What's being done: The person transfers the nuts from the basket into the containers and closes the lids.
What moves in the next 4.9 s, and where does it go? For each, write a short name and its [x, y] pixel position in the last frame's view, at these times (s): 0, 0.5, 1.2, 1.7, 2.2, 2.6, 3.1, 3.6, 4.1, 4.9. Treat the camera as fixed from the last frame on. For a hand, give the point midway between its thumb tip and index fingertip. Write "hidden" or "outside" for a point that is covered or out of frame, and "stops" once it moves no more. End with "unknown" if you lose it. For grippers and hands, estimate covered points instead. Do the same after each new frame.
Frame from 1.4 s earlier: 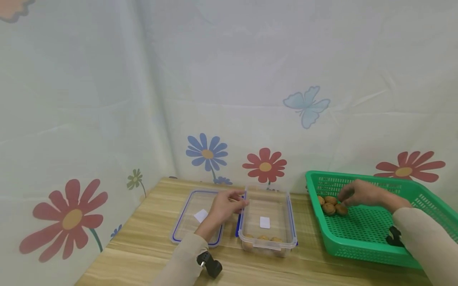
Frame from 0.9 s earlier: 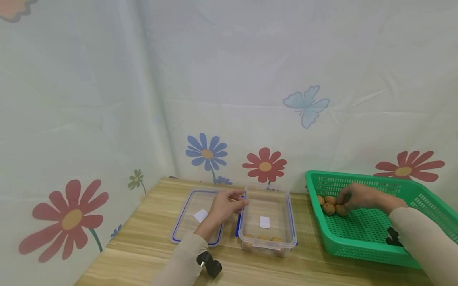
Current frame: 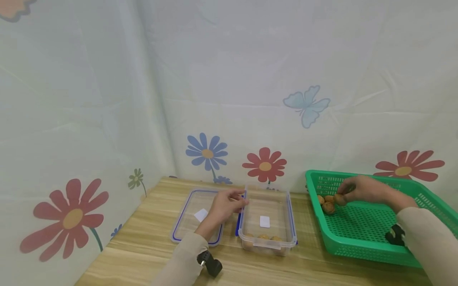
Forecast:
walnut: [341, 199] [331, 187] [311, 182] [287, 191] [265, 204] [262, 209] [259, 213] [255, 221] [254, 224] [254, 227]
right hand: [331, 197] [321, 186] [305, 181] [282, 191] [261, 202] [257, 207] [253, 211] [248, 219] [247, 222] [247, 224]

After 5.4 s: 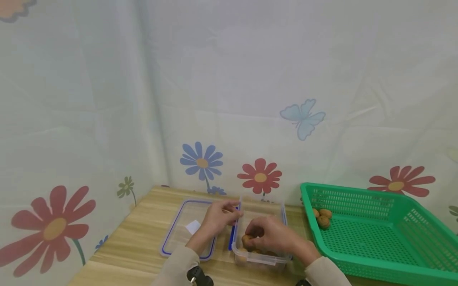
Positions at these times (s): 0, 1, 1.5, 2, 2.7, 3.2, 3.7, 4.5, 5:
right hand: [240, 238] [240, 239] [240, 239] [241, 238] [241, 237] [246, 224] [270, 204] [304, 191] [310, 197]

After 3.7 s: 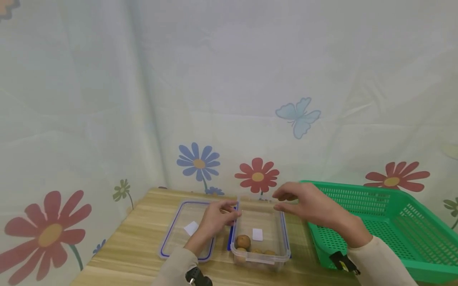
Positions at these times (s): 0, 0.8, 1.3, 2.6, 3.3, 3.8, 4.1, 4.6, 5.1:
walnut: [323, 211] [323, 211] [323, 211] [323, 209] [317, 190] [303, 180] [293, 185] [275, 200] [265, 210]
right hand: [267, 203] [301, 190] [307, 195] [316, 207] [310, 189] [296, 181] [288, 185] [270, 198] [260, 209]

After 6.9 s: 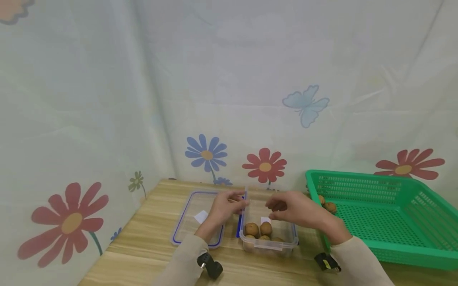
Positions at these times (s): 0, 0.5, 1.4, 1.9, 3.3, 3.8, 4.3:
walnut: [330, 208] [330, 208] [330, 208] [330, 208] [318, 175] [304, 176] [278, 195]
right hand: [261, 211] [293, 177] [324, 185] [328, 199] [314, 174] [300, 175] [275, 191]

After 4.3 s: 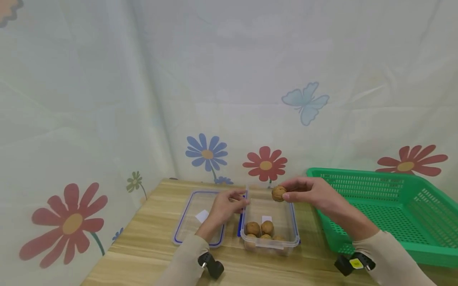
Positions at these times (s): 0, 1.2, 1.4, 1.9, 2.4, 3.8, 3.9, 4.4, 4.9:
walnut: [279, 194] [272, 232] stops
right hand: [277, 190] [271, 214] [273, 206] [301, 174] [318, 167] [316, 194] [316, 195] [318, 194] [316, 197]

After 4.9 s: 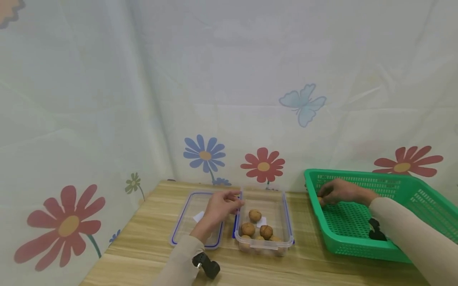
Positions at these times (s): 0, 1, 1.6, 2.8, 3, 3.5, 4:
walnut: [321, 202] [315, 167] [288, 179] [261, 217] [263, 211] stops
left hand: [238, 196] [234, 195] [233, 195] [231, 195] [231, 195] [228, 193] [211, 183]
right hand: [313, 198] [308, 166] [284, 175] [259, 207] [258, 206] [254, 200] [226, 191]

